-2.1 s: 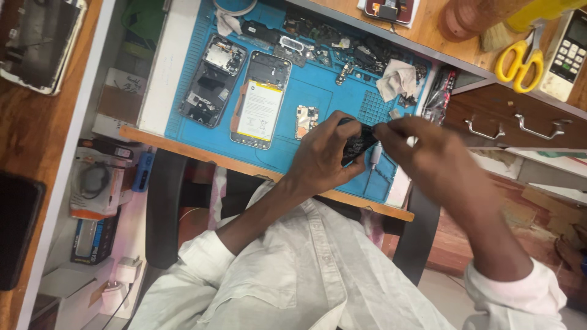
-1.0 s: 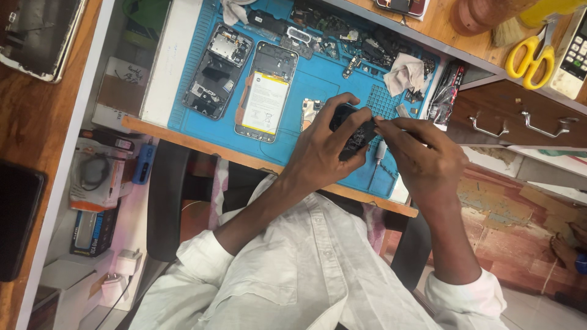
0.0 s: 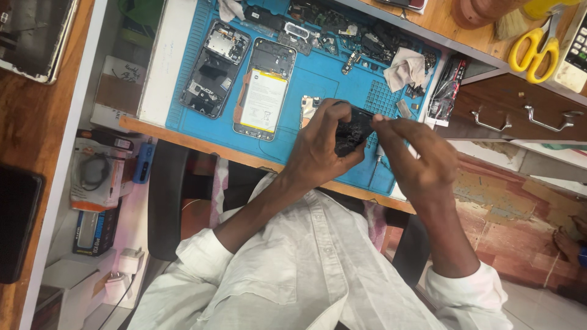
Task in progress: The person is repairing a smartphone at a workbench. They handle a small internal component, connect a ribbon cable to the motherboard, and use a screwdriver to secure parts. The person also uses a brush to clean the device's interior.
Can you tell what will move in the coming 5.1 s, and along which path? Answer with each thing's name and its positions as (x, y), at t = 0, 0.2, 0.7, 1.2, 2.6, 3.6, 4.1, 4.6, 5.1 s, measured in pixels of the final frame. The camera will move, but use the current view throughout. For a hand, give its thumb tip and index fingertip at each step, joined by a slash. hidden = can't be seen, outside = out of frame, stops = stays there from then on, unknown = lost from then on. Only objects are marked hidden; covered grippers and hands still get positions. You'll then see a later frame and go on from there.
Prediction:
black phone with cracked screen: (352, 129) (351, 131) (352, 132) (348, 138) (354, 149) (329, 128) (339, 127) (343, 125) (339, 129)
small flat metal pry blade: hidden hidden hidden hidden hidden (366, 129) (364, 122) (361, 115) (362, 124)
left hand: (364, 144)/(350, 112) (365, 145)/(346, 113) (363, 143)/(352, 117) (360, 145)/(343, 123) (365, 156)/(354, 129) (344, 135)/(333, 106) (354, 138)/(341, 107) (355, 140)/(352, 113) (354, 148)/(355, 127)
right hand: (379, 127)/(379, 120) (379, 133)/(373, 122) (384, 129)/(379, 119) (378, 135)/(372, 122) (414, 149)/(378, 132) (384, 138)/(369, 125) (370, 123)/(371, 113) (373, 121)/(367, 111) (378, 124)/(366, 114)

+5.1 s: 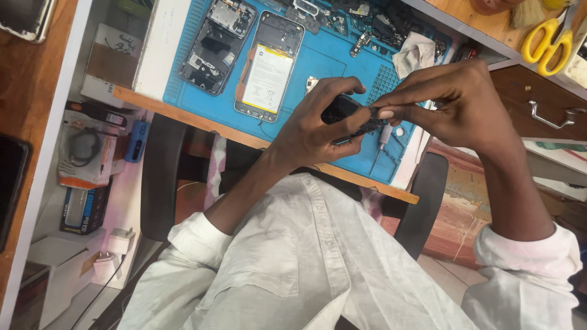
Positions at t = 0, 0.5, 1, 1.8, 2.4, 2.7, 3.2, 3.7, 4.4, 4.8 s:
black phone with cracked screen: (349, 116) (347, 124) (345, 132) (355, 117) (360, 112) (362, 114) (348, 114) (340, 117) (340, 122) (341, 116)
small flat metal pry blade: (374, 112) hidden hidden hidden hidden hidden hidden hidden (364, 120) (366, 121)
left hand: (362, 137)/(368, 114) (363, 138)/(345, 103) (364, 142)/(350, 112) (363, 136)/(367, 110) (369, 135)/(370, 105) (370, 141)/(382, 111) (367, 141)/(372, 117) (360, 140)/(371, 120) (361, 141)/(355, 116) (363, 140)/(364, 108)
right hand: (391, 112)/(380, 101) (383, 121)/(379, 111) (384, 129)/(368, 121) (425, 115)/(383, 104) (431, 127)/(389, 99) (411, 128)/(395, 114) (395, 121)/(383, 107) (386, 119)/(371, 103) (376, 127)/(371, 112) (379, 127)/(377, 113)

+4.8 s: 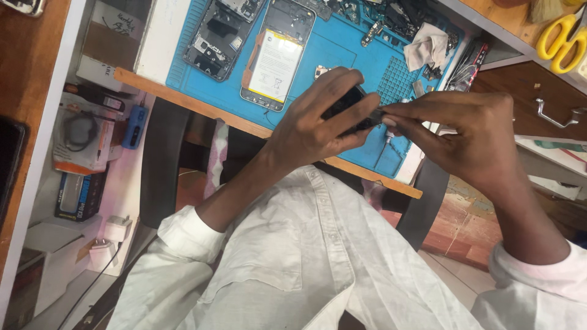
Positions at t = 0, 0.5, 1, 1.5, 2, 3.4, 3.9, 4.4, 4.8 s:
black phone with cracked screen: (349, 108) (354, 109) (359, 110) (365, 106) (360, 105) (362, 113) (353, 108) (369, 119) (366, 129)
small flat metal pry blade: (377, 115) (392, 107) (391, 121) (391, 122) hidden (388, 116) hidden hidden hidden
left hand: (370, 134)/(375, 100) (369, 133)/(377, 97) (374, 132)/(380, 92) (376, 128)/(388, 88) (381, 124)/(397, 97) (373, 130)/(386, 103) (382, 132)/(391, 105) (379, 148)/(387, 121) (376, 147)/(384, 110)
right hand: (390, 121)/(390, 107) (404, 112)/(410, 99) (394, 127)/(404, 124) (391, 129)/(395, 126) (398, 138)/(400, 122) (411, 137)/(402, 118) (428, 158)/(421, 138) (425, 150)/(391, 126) (412, 154)/(402, 133)

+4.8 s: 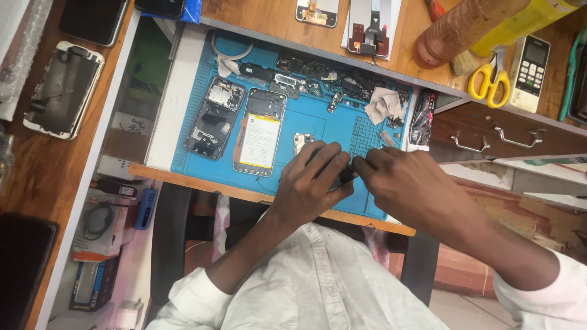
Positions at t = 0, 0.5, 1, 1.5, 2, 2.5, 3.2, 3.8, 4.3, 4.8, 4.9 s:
black phone with cracked screen: (338, 172) (330, 169) (324, 161) (323, 157) (339, 154) (338, 153) (343, 155) (342, 158) (340, 168) stops
small flat metal pry blade: hidden hidden (355, 140) (373, 130) (360, 136) (357, 139) hidden hidden (353, 159) stops
left hand: (350, 185)/(346, 155) (347, 179)/(340, 150) (337, 162)/(323, 137) (345, 149)/(323, 129) (350, 156)/(334, 126) (352, 159)/(332, 125) (352, 163)/(341, 134) (350, 167)/(338, 135) (355, 173)/(341, 149) (356, 174)/(342, 150) (356, 176)/(343, 154)
right hand: (380, 186)/(368, 171) (372, 172)/(351, 163) (365, 145)/(364, 135) (376, 140)/(376, 128) (367, 142)/(369, 129) (363, 145)/(366, 133) (366, 157)/(365, 146) (373, 156)/(360, 146) (375, 165)/(360, 152) stops

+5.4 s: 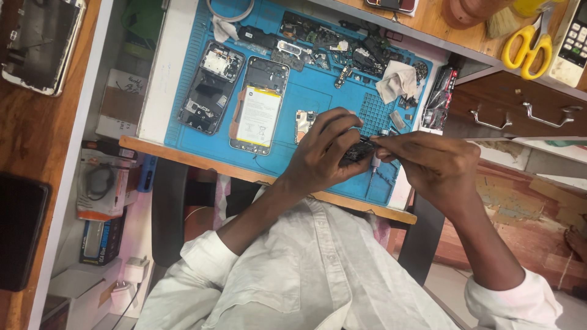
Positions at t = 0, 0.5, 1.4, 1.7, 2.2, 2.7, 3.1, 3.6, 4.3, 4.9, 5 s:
black phone with cracked screen: (352, 150) (351, 153) (329, 150) (331, 151) (332, 153) (343, 153) (338, 153) (333, 151) (335, 143) (326, 142) (332, 136)
small flat metal pry blade: (372, 144) (365, 146) (351, 149) (352, 150) (352, 151) hidden hidden hidden hidden hidden hidden
left hand: (371, 158)/(358, 135) (379, 157)/(366, 136) (361, 150)/(330, 131) (356, 145)/(332, 132) (364, 151)/(333, 134) (371, 161)/(349, 141) (369, 169)/(347, 140) (363, 157)/(343, 134) (354, 140)/(344, 121) (364, 152)/(323, 119) (366, 149)/(326, 116)
right hand: (398, 149)/(380, 138) (396, 147)/(379, 149) (356, 153)/(363, 145) (351, 160)/(354, 156) (362, 158)/(358, 145) (381, 170)/(368, 153) (369, 165)/(365, 156) (361, 164)/(356, 153) (368, 148)/(364, 134) (339, 152)/(350, 136) (342, 150)/(351, 131)

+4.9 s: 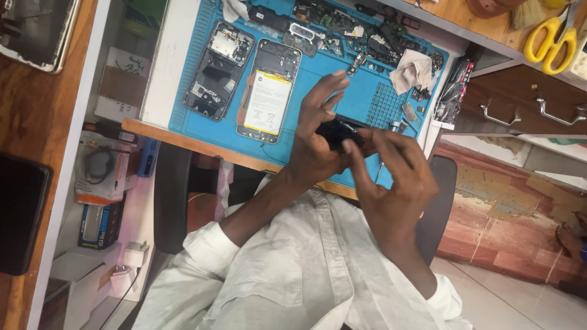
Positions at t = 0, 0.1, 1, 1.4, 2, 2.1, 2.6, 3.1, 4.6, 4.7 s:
black phone with cracked screen: (339, 133) (346, 127) (360, 139) (380, 111) (386, 110) (386, 108) (392, 107) (391, 105) (395, 117) (390, 121)
left hand: (378, 145)/(338, 108) (380, 142)/(342, 105) (351, 106)/(400, 117) (366, 116)/(400, 100) (370, 123)/(401, 98) (375, 114)/(403, 97) (387, 109)/(411, 95) (380, 111)/(408, 91) (390, 121)/(412, 111) (387, 136)/(412, 116)
right hand: (352, 144)/(366, 128) (356, 142)/(367, 123) (391, 135)/(400, 121) (337, 145)/(394, 113) (345, 132)/(392, 114) (341, 130)/(393, 108) (344, 125)/(390, 111) (346, 130)/(388, 111) (390, 130)/(392, 122) (394, 134)/(394, 127)

